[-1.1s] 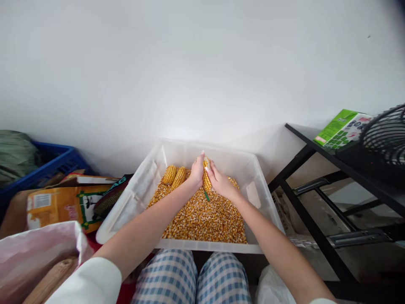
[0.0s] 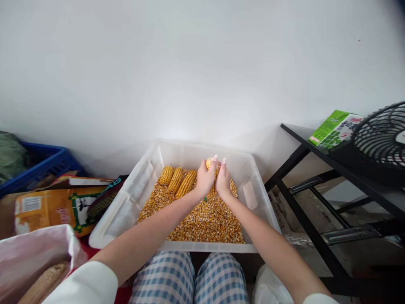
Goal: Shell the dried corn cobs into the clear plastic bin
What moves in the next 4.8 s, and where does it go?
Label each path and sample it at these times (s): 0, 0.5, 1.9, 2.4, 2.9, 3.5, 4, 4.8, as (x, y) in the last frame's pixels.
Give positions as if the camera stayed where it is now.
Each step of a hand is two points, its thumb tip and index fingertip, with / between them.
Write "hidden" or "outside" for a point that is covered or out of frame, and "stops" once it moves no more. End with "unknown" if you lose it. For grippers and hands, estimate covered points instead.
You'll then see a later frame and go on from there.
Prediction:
yellow dried corn cob: (213, 176) (212, 179) (211, 174) (225, 168) (232, 173) (227, 170) (226, 166) (231, 172)
left hand: (216, 161)/(215, 166) (214, 160)/(213, 165) (214, 157)/(212, 163) (224, 188)/(224, 163) (230, 190)/(228, 167) (230, 189)/(222, 170) (229, 183)/(222, 170) (227, 190)/(226, 180)

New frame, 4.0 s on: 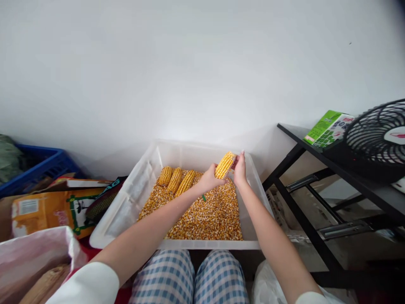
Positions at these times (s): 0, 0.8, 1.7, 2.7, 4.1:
yellow dried corn cob: (225, 165) (229, 171) (227, 171) (227, 174) (227, 176)
left hand: (228, 182)/(221, 170) (226, 189)/(224, 179) (218, 185)/(218, 177) (221, 191)/(219, 179) (221, 191)/(218, 181)
right hand: (244, 153)/(233, 158) (250, 156)/(239, 159) (242, 164)/(232, 164) (247, 160)/(236, 164) (246, 158)/(239, 164)

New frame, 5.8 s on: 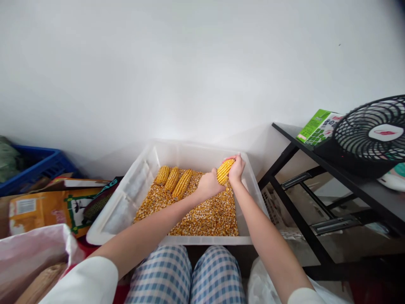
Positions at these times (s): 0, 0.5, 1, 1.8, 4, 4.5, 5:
left hand: (223, 188)/(218, 177) (214, 182)/(213, 170) (224, 186)/(217, 174) (221, 186)/(219, 178) (217, 183)/(213, 174) (220, 184)/(214, 174) (215, 184)/(214, 174)

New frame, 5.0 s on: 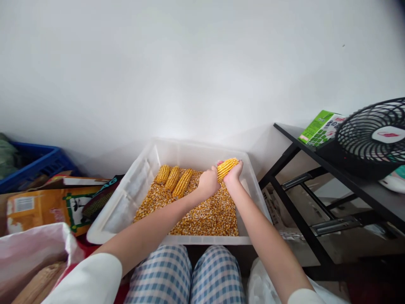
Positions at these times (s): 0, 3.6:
yellow dried corn cob: (226, 168) (199, 169)
left hand: (216, 184)/(215, 174) (198, 155)/(196, 158)
right hand: (241, 161)/(228, 160) (209, 165)/(201, 172)

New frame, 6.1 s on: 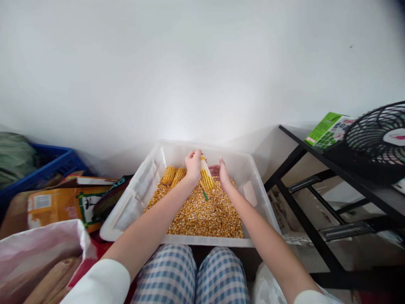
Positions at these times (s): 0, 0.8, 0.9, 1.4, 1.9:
yellow dried corn cob: (205, 173) (201, 170) (201, 170) (203, 175) (202, 164)
left hand: (202, 152)/(201, 154) (194, 155)/(195, 156) (195, 155)/(195, 157) (196, 158)/(197, 158) (182, 153)/(191, 154)
right hand: (220, 161)/(207, 169) (202, 168)/(199, 171) (201, 169)/(199, 171) (204, 167)/(200, 171) (222, 159)/(211, 162)

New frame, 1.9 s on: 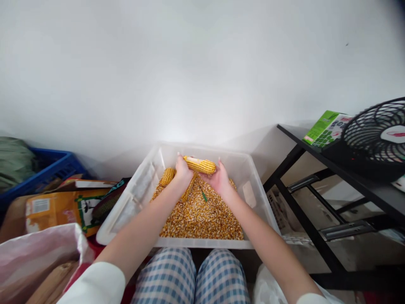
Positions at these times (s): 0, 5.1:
right hand: (221, 159)/(209, 162) (197, 185)/(200, 178)

